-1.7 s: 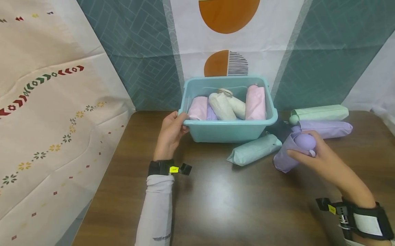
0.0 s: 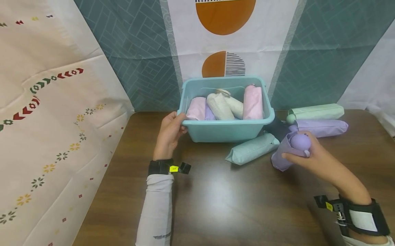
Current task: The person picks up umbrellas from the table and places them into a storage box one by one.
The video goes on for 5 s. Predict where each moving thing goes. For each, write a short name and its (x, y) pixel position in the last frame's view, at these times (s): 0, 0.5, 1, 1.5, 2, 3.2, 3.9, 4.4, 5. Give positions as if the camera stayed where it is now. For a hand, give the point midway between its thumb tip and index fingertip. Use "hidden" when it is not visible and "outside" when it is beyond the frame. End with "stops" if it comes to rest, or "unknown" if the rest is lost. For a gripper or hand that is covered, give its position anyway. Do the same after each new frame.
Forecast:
lavender folded umbrella: (291, 150) (292, 151) (293, 154) (306, 133) (313, 121) (327, 121) (328, 121) (321, 124) (312, 126)
right hand: (287, 147) (284, 154) (284, 158) (295, 141) (300, 121) (322, 109) (322, 111) (314, 112) (305, 116)

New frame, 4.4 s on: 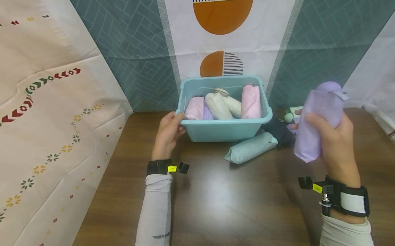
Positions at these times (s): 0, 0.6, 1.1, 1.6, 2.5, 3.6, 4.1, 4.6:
lavender folded umbrella: (318, 122) (310, 125) (297, 119) (265, 89) (254, 92) (247, 94) (245, 95) (237, 97)
right hand: (311, 110) (302, 114) (291, 108) (259, 81) (248, 86) (247, 87) (245, 87) (244, 89)

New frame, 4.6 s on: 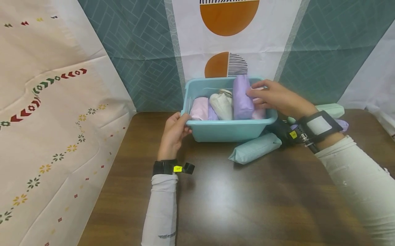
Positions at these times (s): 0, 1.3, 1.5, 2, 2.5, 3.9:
right hand: (250, 90) (262, 96) (264, 99) (267, 109) (294, 115) (283, 132)

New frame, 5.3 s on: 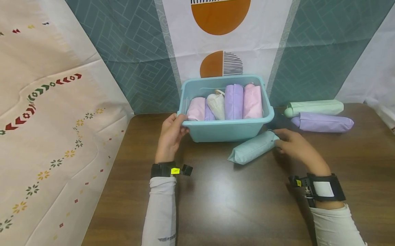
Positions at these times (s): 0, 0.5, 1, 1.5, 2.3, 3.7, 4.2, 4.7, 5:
pale teal folded umbrella: (254, 148) (253, 148) (254, 150) (258, 148) (281, 134) (278, 136) (278, 136) (277, 134) (280, 130)
right hand: (274, 136) (265, 134) (267, 136) (271, 135) (281, 117) (277, 122) (283, 125) stops

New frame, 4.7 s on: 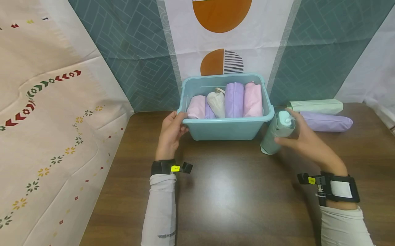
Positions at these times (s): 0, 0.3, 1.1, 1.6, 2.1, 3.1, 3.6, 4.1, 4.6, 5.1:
pale teal folded umbrella: (277, 133) (281, 129) (280, 128) (280, 128) (285, 129) (304, 124) (304, 124) (295, 122) (283, 98) (255, 93)
right hand: (281, 124) (282, 121) (273, 123) (274, 123) (282, 121) (301, 113) (301, 112) (291, 110) (275, 84) (247, 77)

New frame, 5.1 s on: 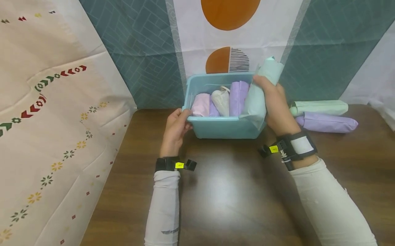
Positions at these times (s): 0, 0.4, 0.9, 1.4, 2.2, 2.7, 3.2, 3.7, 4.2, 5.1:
pale teal folded umbrella: (262, 92) (254, 91) (241, 87) (233, 89) (221, 96) (220, 97) (219, 98) (220, 98) stops
right hand: (254, 76) (248, 75) (244, 77) (232, 82) (218, 91) (218, 94) (218, 97) (221, 97) (226, 93) (270, 104)

